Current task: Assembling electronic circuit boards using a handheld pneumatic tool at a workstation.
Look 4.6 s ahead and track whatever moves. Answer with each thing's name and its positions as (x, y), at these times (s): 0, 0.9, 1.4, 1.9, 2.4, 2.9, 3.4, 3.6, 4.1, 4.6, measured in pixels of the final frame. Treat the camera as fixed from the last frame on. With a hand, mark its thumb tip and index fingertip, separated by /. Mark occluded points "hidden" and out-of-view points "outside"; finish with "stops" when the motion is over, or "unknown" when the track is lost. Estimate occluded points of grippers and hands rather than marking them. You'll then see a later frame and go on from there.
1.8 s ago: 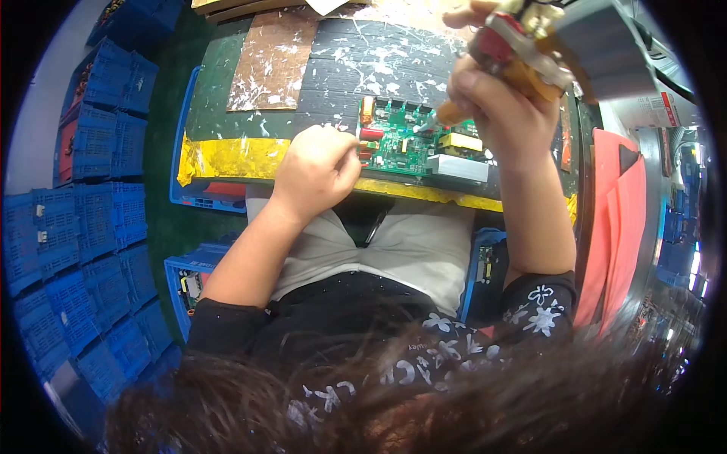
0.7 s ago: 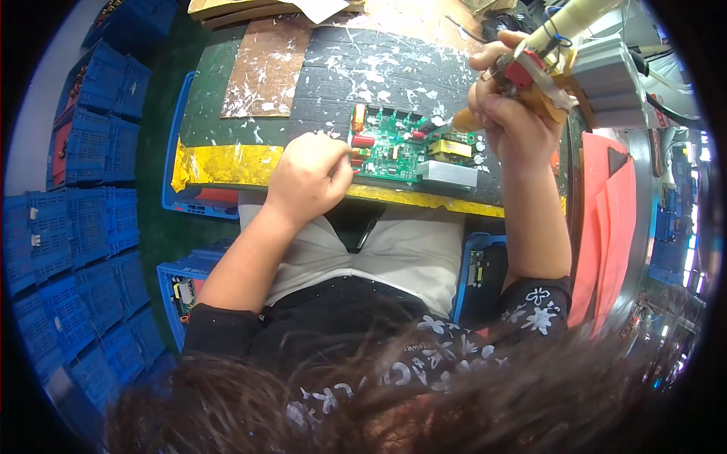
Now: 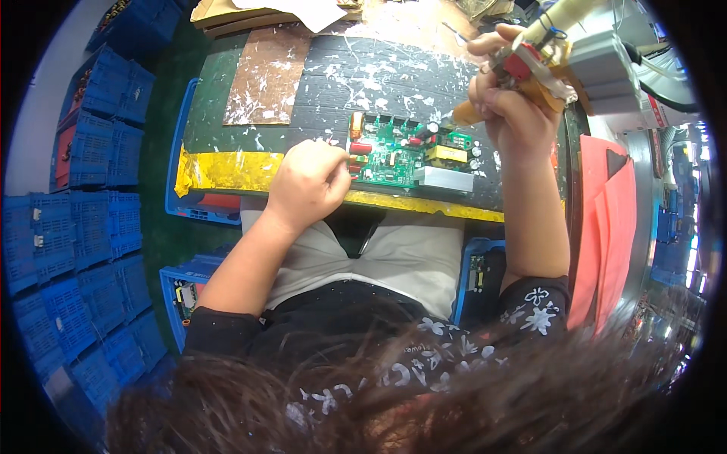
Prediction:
pneumatic glue dispenser with orange nozzle: (538, 75) (530, 123) (513, 116) (504, 137) (535, 130) (543, 149) (504, 127) (502, 138) (502, 141) (489, 120)
left hand: (340, 166)/(343, 160) (341, 167)/(344, 160) (343, 170)/(345, 164) (342, 168)/(344, 163) (342, 169)/(344, 164) (342, 169)/(343, 164) (340, 172)/(343, 167) (341, 172)/(345, 166) (341, 171)/(343, 166) (354, 149)/(345, 144)
right hand: (494, 91)/(500, 24) (464, 132)/(477, 46) (449, 130)/(473, 52) (433, 149)/(463, 68) (467, 131)/(497, 58) (458, 145)/(494, 58) (429, 132)/(467, 60) (429, 145)/(469, 64) (434, 154)/(473, 61) (413, 136)/(467, 45)

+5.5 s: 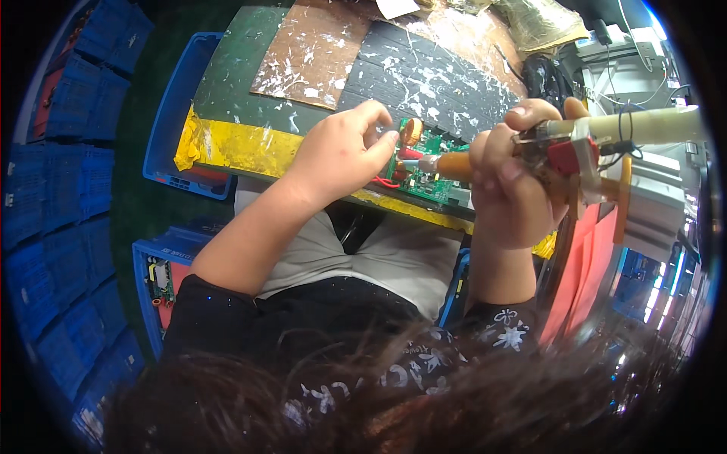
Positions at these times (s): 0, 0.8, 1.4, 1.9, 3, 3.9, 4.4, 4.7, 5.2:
pneumatic glue dispenser with orange nozzle: (577, 170) (521, 118) (608, 213) (601, 225) (590, 212) (595, 181) (578, 155) (597, 163) (578, 108)
left hand: (390, 138)/(381, 132) (376, 125)/(377, 119) (374, 129)/(375, 124) (353, 123)/(355, 119) (338, 118)/(342, 114) (341, 121)/(344, 117) (346, 123)/(349, 119) (346, 123)/(348, 121) (362, 126)/(362, 124)
right hand: (505, 162)/(568, 84) (444, 116)/(458, 70) (551, 211)/(610, 124) (560, 211)/(592, 176) (550, 198)/(578, 165) (562, 176)/(583, 132) (536, 166)/(557, 122) (552, 169)/(578, 108) (523, 172)/(574, 124)

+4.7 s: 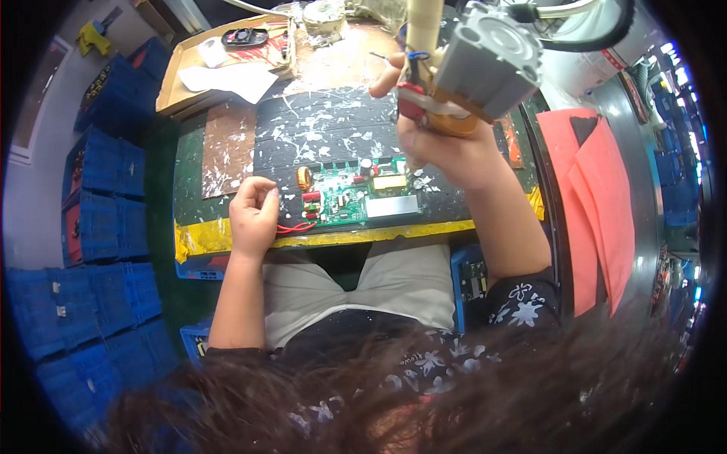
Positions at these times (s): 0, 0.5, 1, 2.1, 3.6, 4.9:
pneumatic glue dispenser with orange nozzle: (454, 93) (409, 58) hidden hidden hidden hidden
green circuit board with red wires: (360, 191) (360, 191) (358, 196) (489, 261) (486, 261) hidden
left hand: (273, 190)/(273, 189) (282, 188)/(282, 187) (256, 172)/(251, 163) (230, 165)/(224, 155) (225, 164)/(226, 157) (184, 265)/(179, 263)
right hand: (403, 138)/(384, 64) (403, 156)/(416, 76) (392, 220)/(383, 182) (485, 265)/(494, 255) (481, 263)/(488, 259) (375, 216)/(374, 211)

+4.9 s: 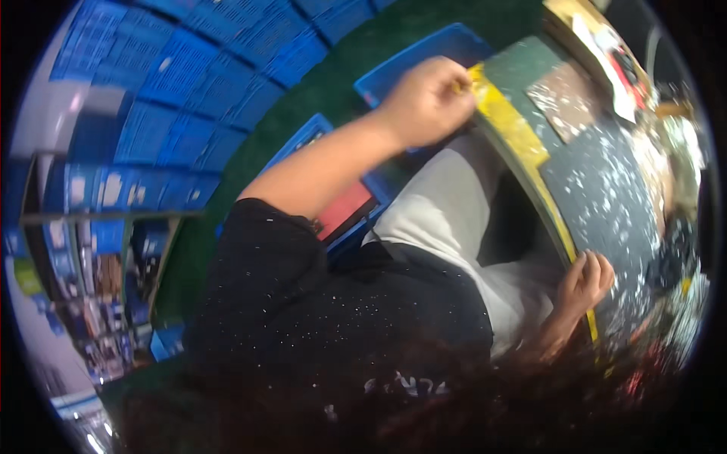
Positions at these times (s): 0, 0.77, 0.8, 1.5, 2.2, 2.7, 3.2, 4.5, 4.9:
green circuit board with red wires: hidden (301, 222) (302, 221) (322, 191) (323, 185) (324, 183) (322, 184) (326, 181) (430, 224)
green circuit board with red wires: hidden (305, 160) (305, 160) (305, 160) (305, 160) (309, 154) (307, 156) (310, 139) (454, 158)
left hand: (459, 96)/(457, 90) (303, 200)/(284, 200) (305, 200)/(285, 200) (329, 201)/(329, 182) (336, 190)/(318, 164) (334, 184)/(317, 170) (333, 183)/(317, 170) (322, 184)/(316, 161) (404, 236)/(438, 206)
right hand: (582, 258)/(586, 256) (586, 249)/(590, 246) (586, 250)/(591, 247) (583, 252)/(587, 249) (581, 252)/(585, 249) (582, 254)/(586, 251) (582, 251)/(586, 247) (575, 239)/(578, 229) (499, 181)/(480, 161)

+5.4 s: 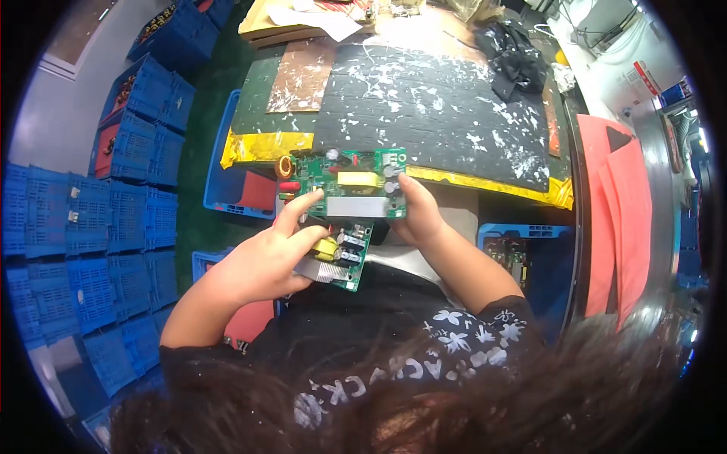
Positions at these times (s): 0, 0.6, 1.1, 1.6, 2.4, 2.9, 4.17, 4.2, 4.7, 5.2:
pneumatic glue dispenser with orange nozzle: hidden hidden hidden hidden outside (367, 4) (395, 27) (394, 26) (399, 23) (415, 21)
green circuit board with red wires: (326, 255) (348, 155) (386, 120) stops
green circuit board with red wires: (344, 184) (521, 140) (519, 132) (484, 126) stops
left hand: (306, 278)/(323, 238) (328, 188)/(342, 139) (387, 132)/(401, 110) (366, 112)/(372, 79) (304, 113)/(295, 113) (298, 113)/(291, 113) (296, 116)/(292, 119) stops
right hand: (398, 175)/(370, 171) (564, 164)/(545, 145) (565, 147)/(546, 143) (568, 159)/(568, 162) outside (328, 18)/(318, 2) (358, 52)/(353, 37) (358, 50)/(353, 35) (367, 44)/(358, 18) (383, 45)/(376, 18)

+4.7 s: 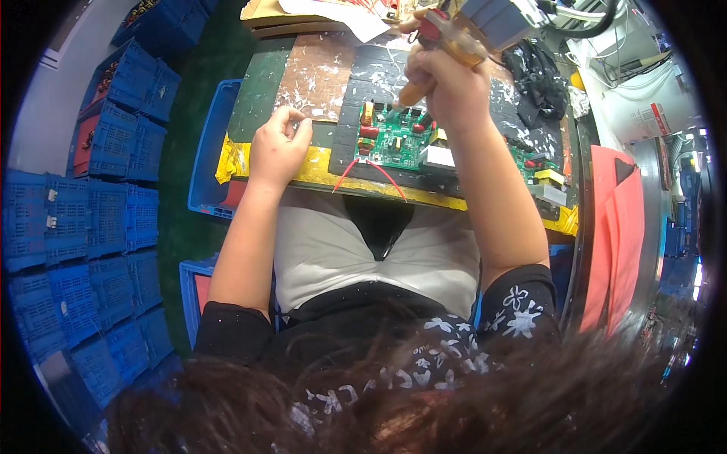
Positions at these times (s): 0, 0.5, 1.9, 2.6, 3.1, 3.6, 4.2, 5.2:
pneumatic glue dispenser with orange nozzle: (461, 43) (472, 41) (467, 64) (484, 72) (479, 84) (484, 93) (492, 89) (459, 63)
right hand: (418, 58)/(412, 25) (432, 61)/(426, 26) (433, 82)/(420, 33) (446, 88)/(434, 37) (441, 102)/(429, 50) (445, 111)/(432, 58) (453, 110)/(440, 52) (407, 87)/(397, 33)

